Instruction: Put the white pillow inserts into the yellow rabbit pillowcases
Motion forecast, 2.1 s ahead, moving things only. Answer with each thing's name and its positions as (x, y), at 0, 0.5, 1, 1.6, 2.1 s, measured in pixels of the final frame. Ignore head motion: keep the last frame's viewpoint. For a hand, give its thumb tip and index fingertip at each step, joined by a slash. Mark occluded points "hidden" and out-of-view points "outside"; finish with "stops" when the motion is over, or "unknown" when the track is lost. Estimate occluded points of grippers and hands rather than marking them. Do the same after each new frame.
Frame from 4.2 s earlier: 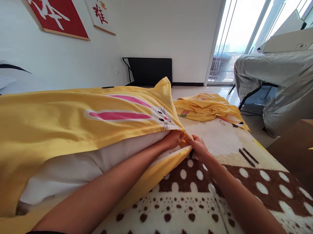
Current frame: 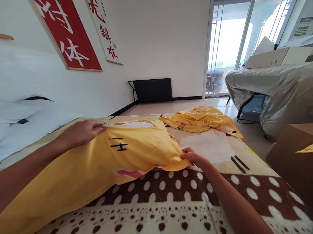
yellow rabbit pillowcase: (105, 159) (140, 137) (175, 166) (156, 173) (147, 165)
white pillow insert: (134, 124) (171, 115) (170, 130) (164, 134) (150, 126)
right hand: (180, 158)/(180, 157) (144, 203)/(142, 199) (143, 213)/(136, 210) (208, 172)/(210, 166) (190, 168)/(192, 164)

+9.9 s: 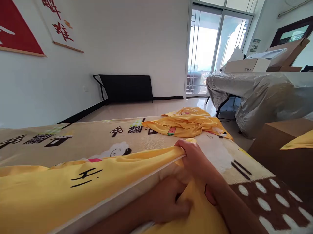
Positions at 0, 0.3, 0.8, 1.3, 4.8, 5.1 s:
yellow rabbit pillowcase: (108, 179) (103, 181) (99, 182) (96, 186) (93, 192) (91, 193)
white pillow insert: (120, 200) (102, 213) (94, 212) (91, 217) (79, 230) (73, 233)
left hand: (191, 200)/(187, 209) (186, 179)/(192, 166) (182, 162)/(182, 159) (182, 173)/(182, 167) (186, 158)/(186, 152) (182, 157)/(187, 150)
right hand: (185, 158)/(176, 154) (188, 158)/(178, 153) (191, 154)/(183, 150) (184, 156)/(177, 146) (186, 159)/(177, 151) (189, 156)/(178, 148)

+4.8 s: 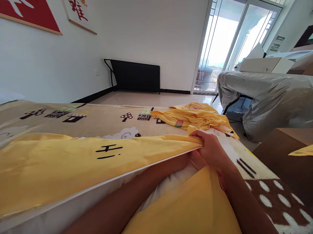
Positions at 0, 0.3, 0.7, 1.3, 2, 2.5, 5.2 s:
left hand: (195, 149)/(195, 143) (193, 146)/(197, 140) (193, 147)/(197, 141) (197, 153)/(203, 152) (197, 153)/(202, 147) (193, 144)/(196, 137) unknown
right hand: (198, 148)/(190, 140) (200, 145)/(190, 137) (201, 145)/(190, 137) (202, 144)/(191, 135) (202, 145)/(191, 138) (201, 145)/(191, 142) (191, 158)/(190, 154)

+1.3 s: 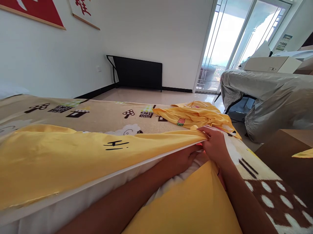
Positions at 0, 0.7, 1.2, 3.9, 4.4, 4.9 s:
white pillow insert: (100, 189) (105, 187) (103, 187) hidden (109, 191) (104, 197)
left hand: (200, 151)/(206, 150) (200, 151)/(205, 145) (197, 142)/(199, 136) unknown
right hand: (205, 142)/(194, 133) (205, 143)/(194, 136) (204, 143)/(195, 140) (194, 156)/(192, 152) (199, 145)/(198, 149) unknown

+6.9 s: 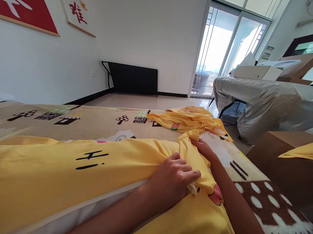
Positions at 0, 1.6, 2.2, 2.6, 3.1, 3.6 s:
yellow rabbit pillowcase: (108, 170) hidden hidden outside (60, 187) (91, 186)
right hand: (190, 139)/(189, 142) outside/(278, 74) unknown

